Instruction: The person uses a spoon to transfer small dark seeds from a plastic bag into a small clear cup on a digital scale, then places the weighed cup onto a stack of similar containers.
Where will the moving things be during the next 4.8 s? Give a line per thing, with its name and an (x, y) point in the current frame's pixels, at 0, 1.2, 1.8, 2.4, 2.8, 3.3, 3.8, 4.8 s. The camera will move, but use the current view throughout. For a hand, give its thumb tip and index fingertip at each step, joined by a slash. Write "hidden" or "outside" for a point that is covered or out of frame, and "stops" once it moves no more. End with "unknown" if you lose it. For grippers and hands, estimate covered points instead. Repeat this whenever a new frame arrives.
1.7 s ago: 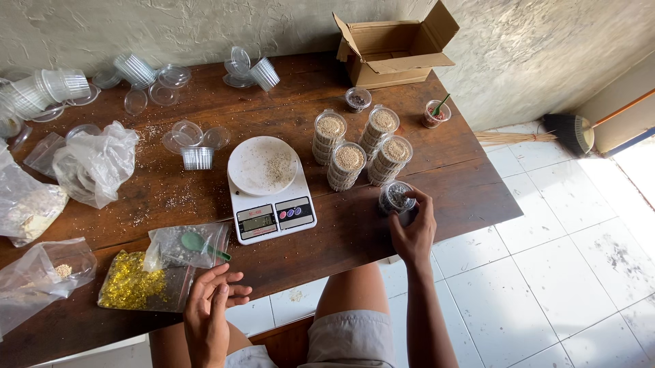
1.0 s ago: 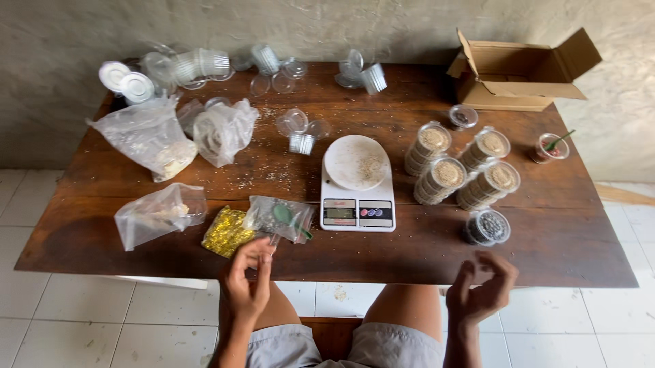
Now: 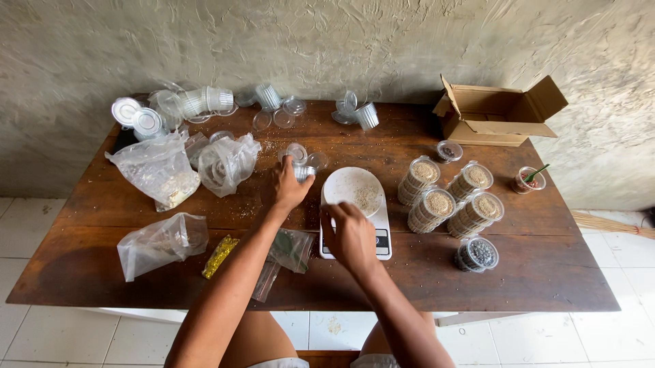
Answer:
small clear cup with hinged lid: hidden hidden hidden (304, 172) (353, 193) (347, 195) (346, 190) (341, 196)
short stack of clear ribbed cups: (303, 173) (298, 182) (294, 184) (297, 182) (296, 181) (302, 165) stops
left hand: (311, 175)/(291, 153) (304, 194)/(289, 177) (306, 197)/(289, 175) (302, 192)/(285, 174) (299, 195)/(285, 172) (339, 209)/(324, 174) (358, 208)/(341, 178) (346, 211)/(340, 182)
right hand: (323, 214)/(322, 211) (315, 175)/(310, 177) (305, 172)/(302, 174) (314, 163)/(314, 163) (358, 177)/(359, 179) (358, 184)/(357, 183) (356, 184)/(357, 184) (299, 265)/(310, 266)

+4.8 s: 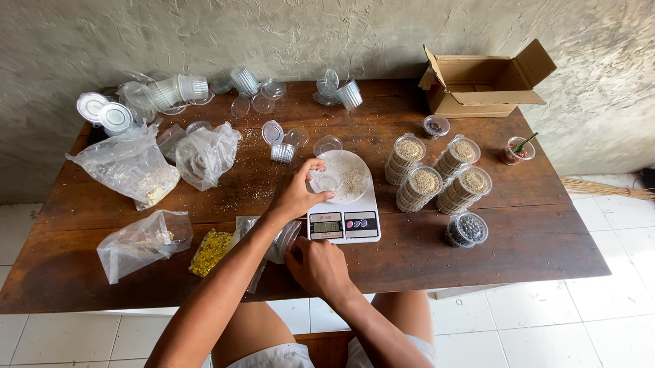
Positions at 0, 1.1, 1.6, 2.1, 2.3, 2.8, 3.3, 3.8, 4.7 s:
green plastic spoon: hidden hidden hidden hidden hidden (287, 249) (314, 250) (352, 199) (348, 174)
right hand: (286, 255)/(298, 256) (298, 242)/(303, 244) (287, 245)/(291, 244) (288, 246)/(289, 246) (279, 249)/(280, 248) (292, 250)/(289, 252) (338, 251)/(334, 253) (379, 204)/(374, 208) (365, 182)/(363, 178)

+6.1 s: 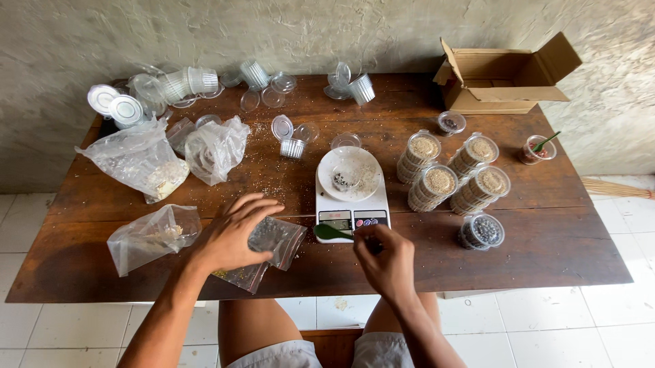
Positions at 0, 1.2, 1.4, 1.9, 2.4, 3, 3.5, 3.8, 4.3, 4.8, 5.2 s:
green plastic spoon: (335, 233) (275, 243) (279, 242) (292, 238) (296, 239) (322, 245) (370, 192) (366, 177) (362, 174) stops
left hand: (273, 256)/(279, 211) (261, 249)/(267, 208) (256, 251)/(260, 211) (261, 256)/(265, 221) (258, 255)/(256, 238) (277, 249)/(266, 218) (340, 197)/(328, 161) (352, 198)/(340, 167) (348, 192)/(340, 168) stops
right hand: (355, 238)/(352, 235) (282, 246)/(279, 244) (292, 242)/(290, 241) (308, 241)/(305, 240) (311, 243)/(308, 241) (346, 250)/(338, 247) (397, 200)/(390, 198) (390, 184)/(384, 180) (383, 182)/(379, 178) (374, 189)/(372, 179) (377, 189)/(374, 180)

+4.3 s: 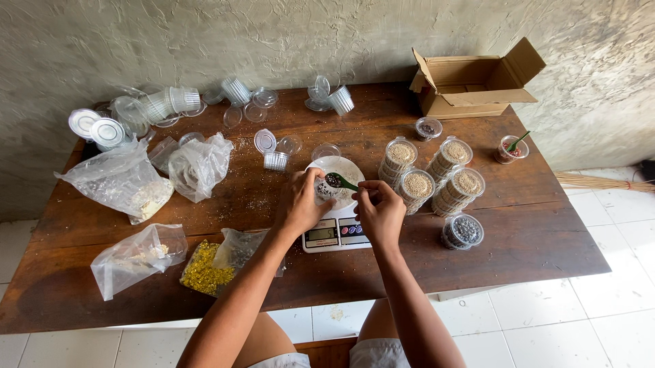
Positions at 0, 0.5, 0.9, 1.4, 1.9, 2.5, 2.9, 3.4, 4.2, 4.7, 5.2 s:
green plastic spoon: (343, 183) (340, 182) (341, 182) (340, 216) (299, 253) (267, 251) (256, 256) (254, 257) (272, 255) (289, 253) (343, 225)
clear zip bag of dark seeds: (246, 249) (246, 249) (246, 249) (246, 249) (262, 252) (245, 258) (242, 259) (242, 260) (239, 260) (233, 264) (242, 257)
left hand: (331, 201)/(322, 179) (333, 201)/(323, 178) (334, 202)/(323, 176) (298, 239)/(293, 208) (266, 279)/(265, 219) (254, 279)/(247, 220) (240, 269)/(242, 228) (247, 267)/(250, 232) (245, 269)/(243, 246) (240, 269)/(237, 245) (272, 250)/(261, 214)
right hand: (363, 190)/(359, 186) (356, 197)/(352, 188) (358, 197)/(354, 189) (356, 228)/(355, 221) (311, 258)/(310, 259) (281, 263)/(277, 252) (277, 261)/(271, 259) (277, 261)/(268, 258) (293, 253)/(283, 252) (315, 254)/(307, 252) (374, 232)/(365, 228)

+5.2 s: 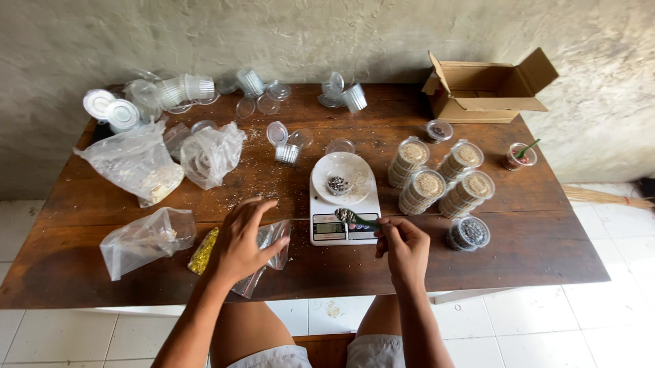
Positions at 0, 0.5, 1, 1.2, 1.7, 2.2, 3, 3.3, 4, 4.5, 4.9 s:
green plastic spoon: (356, 219) (361, 182) (360, 179) (359, 178) (357, 176) (360, 181) (297, 242) (279, 240) (278, 242) (268, 244) (274, 246)
left hand: (285, 239)/(276, 203) (342, 198)/(324, 174) (344, 194)/(331, 171) (344, 194)/(332, 173) (343, 196)/(332, 173) (344, 202)/(333, 176) (240, 260)/(242, 221) (239, 260)/(244, 225) (245, 258)/(248, 231) (250, 255)/(247, 237) (248, 251)/(240, 235)
right hand: (387, 227)/(378, 223) (386, 188)/(379, 183) (381, 184)/(377, 178) (378, 184)/(374, 177) (373, 189)/(371, 179) (379, 191)/(376, 182) (306, 253)/(306, 243) (291, 248)/(288, 243) (296, 249)/(294, 244) (286, 250)/(280, 247) (293, 249)/(286, 245)

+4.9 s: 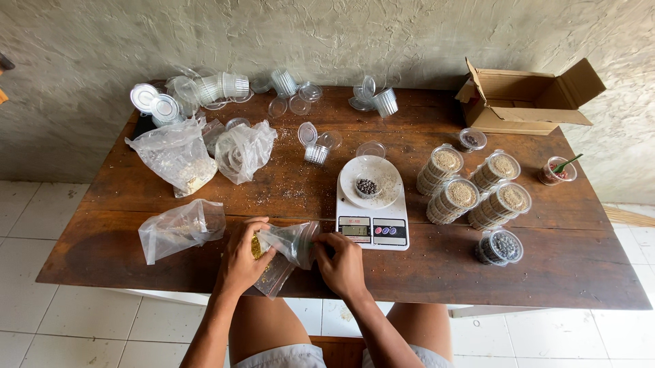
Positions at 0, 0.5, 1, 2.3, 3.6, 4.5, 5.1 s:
green plastic spoon: (301, 242) (305, 248) (315, 243) (327, 244) (389, 181) (395, 179) (336, 244)
left hand: (275, 245)/(268, 229) (269, 249)/(268, 227) (268, 246)/(266, 226) (270, 238)/(265, 219) (375, 199)/(361, 177) (379, 199)/(361, 177) (296, 241)/(280, 205)
right hand: (319, 246)/(312, 242) (310, 254)/(306, 247) (320, 250)/(315, 246) (351, 257)/(347, 253) (406, 199)/(403, 193) (411, 197)/(402, 195) (354, 251)/(353, 248)

